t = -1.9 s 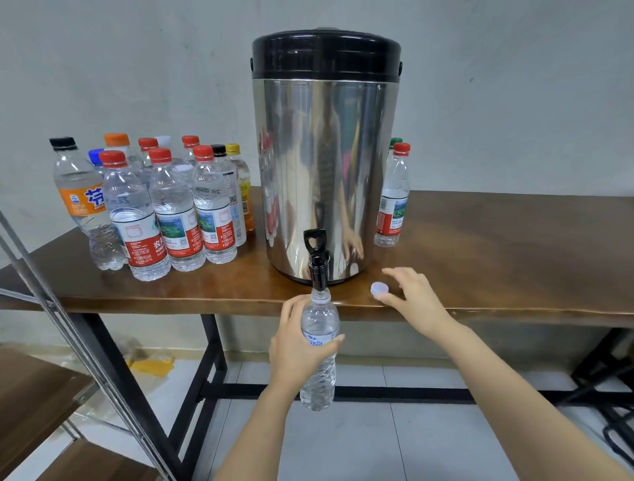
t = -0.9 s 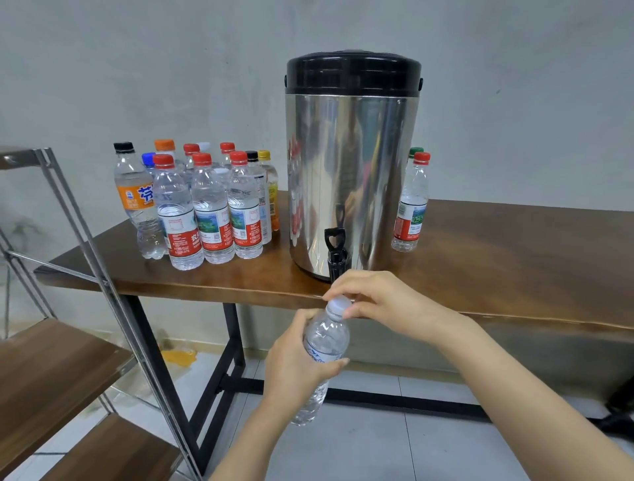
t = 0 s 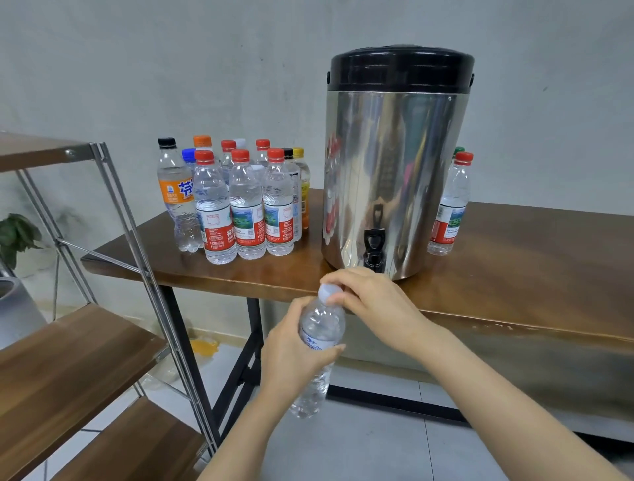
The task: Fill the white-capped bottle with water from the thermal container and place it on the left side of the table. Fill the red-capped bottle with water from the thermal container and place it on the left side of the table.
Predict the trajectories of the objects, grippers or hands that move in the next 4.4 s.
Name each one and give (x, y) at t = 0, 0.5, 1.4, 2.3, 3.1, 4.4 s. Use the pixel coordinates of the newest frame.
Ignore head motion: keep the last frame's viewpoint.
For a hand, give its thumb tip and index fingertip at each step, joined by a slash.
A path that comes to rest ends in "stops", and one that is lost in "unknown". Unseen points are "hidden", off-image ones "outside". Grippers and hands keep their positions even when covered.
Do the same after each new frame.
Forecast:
clear bottle with blue label: (317, 353) (263, 225) (257, 217) stops
white bottle cap: (330, 293) (256, 171) (253, 164) stops
clear bottle with red label: (450, 207) (450, 207) (450, 207) (450, 207) (450, 207) (482, 253)
red bottle cap: (464, 158) (464, 158) (464, 158) (464, 158) (464, 158) (497, 187)
left hand: (350, 348)/(323, 303) (285, 210)/(242, 182) (276, 227)/(234, 201) (461, 301)/(457, 286) (463, 275)/(461, 263) (484, 263)/(453, 235)
right hand: (327, 293)/(320, 284) (297, 266)/(293, 255) (290, 282)/(293, 268) (475, 293)/(467, 283) (441, 239)/(464, 219) (454, 301)/(479, 266)

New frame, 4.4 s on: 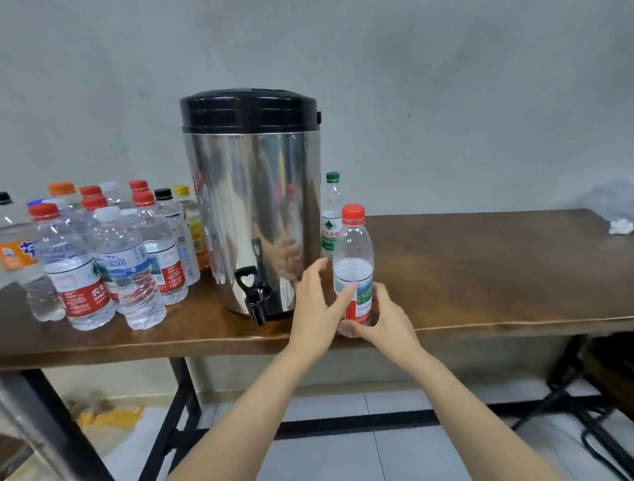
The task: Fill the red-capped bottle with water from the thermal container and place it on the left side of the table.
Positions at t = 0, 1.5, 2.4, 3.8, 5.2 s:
clear bottle with red label: (353, 275) (258, 386) (251, 398) (257, 386) (257, 387)
red bottle cap: (353, 213) (273, 334) (320, 320) hidden hidden
black tap lever: (247, 278) (247, 278) (247, 278) (246, 278) (265, 298)
left hand: (354, 284)/(329, 260) (287, 395)/(261, 347) (284, 387)/(249, 349) (286, 377)/(258, 331) (287, 374)/(261, 330)
right hand: (338, 325)/(359, 285) (255, 342)/(278, 335) (315, 319)/(318, 304) (249, 274)/(248, 255) (266, 305)/(269, 302)

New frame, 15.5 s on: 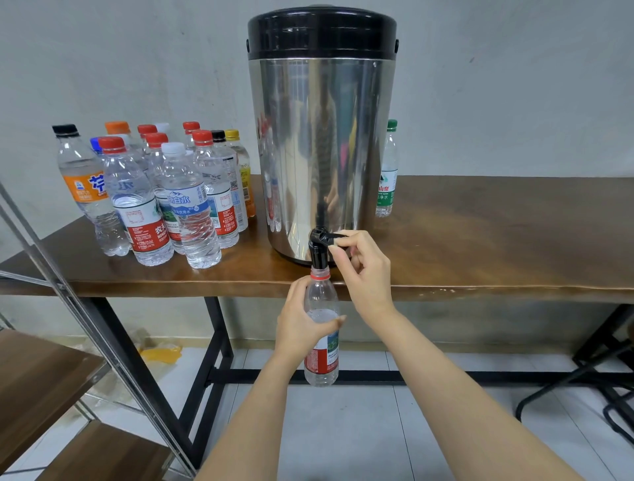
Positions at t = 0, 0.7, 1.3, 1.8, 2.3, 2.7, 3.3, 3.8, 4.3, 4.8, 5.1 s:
right hand: (334, 245)/(335, 244) (334, 246)/(335, 244) (335, 245)/(335, 243) (335, 245)/(335, 244) (335, 245)/(336, 243) (335, 245)/(335, 242) (336, 244)/(337, 242) (336, 245)/(337, 242) (335, 245)/(337, 242) (336, 247)/(335, 242) (337, 247)/(334, 231)

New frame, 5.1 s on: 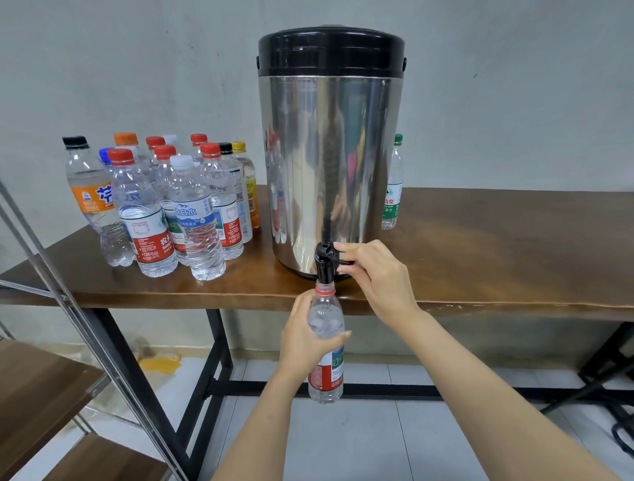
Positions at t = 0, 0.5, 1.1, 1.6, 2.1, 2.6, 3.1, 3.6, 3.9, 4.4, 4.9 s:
clear bottle with red label: (326, 343) (326, 343) (326, 342) (324, 346) (308, 366) (285, 375) (276, 377) (266, 374) (262, 369) (260, 381) (254, 378)
red bottle cap: hidden hidden hidden (379, 284) (369, 291) (305, 301) (292, 311) (280, 303) (277, 304) (274, 309) (270, 302)
black tap lever: (340, 255) (339, 255) (324, 234) stops
left hand: (351, 332)/(323, 292) (351, 333)/(324, 292) (351, 334)/(326, 293) (353, 338)/(331, 292) (336, 360)/(309, 313) (321, 373)/(290, 320) (315, 377)/(284, 320) (306, 367)/(274, 317) (298, 361)/(268, 315) (285, 380)/(274, 320) (288, 374)/(270, 313)
right hand: (345, 262)/(341, 245) (349, 263)/(340, 242) (303, 226)/(312, 231) (376, 271)/(382, 256) (362, 296)/(358, 278) (305, 310)/(285, 296) (267, 319)/(290, 306) (273, 310)/(269, 297) (267, 314)/(265, 298) (282, 312)/(254, 299) (267, 314)/(261, 295)

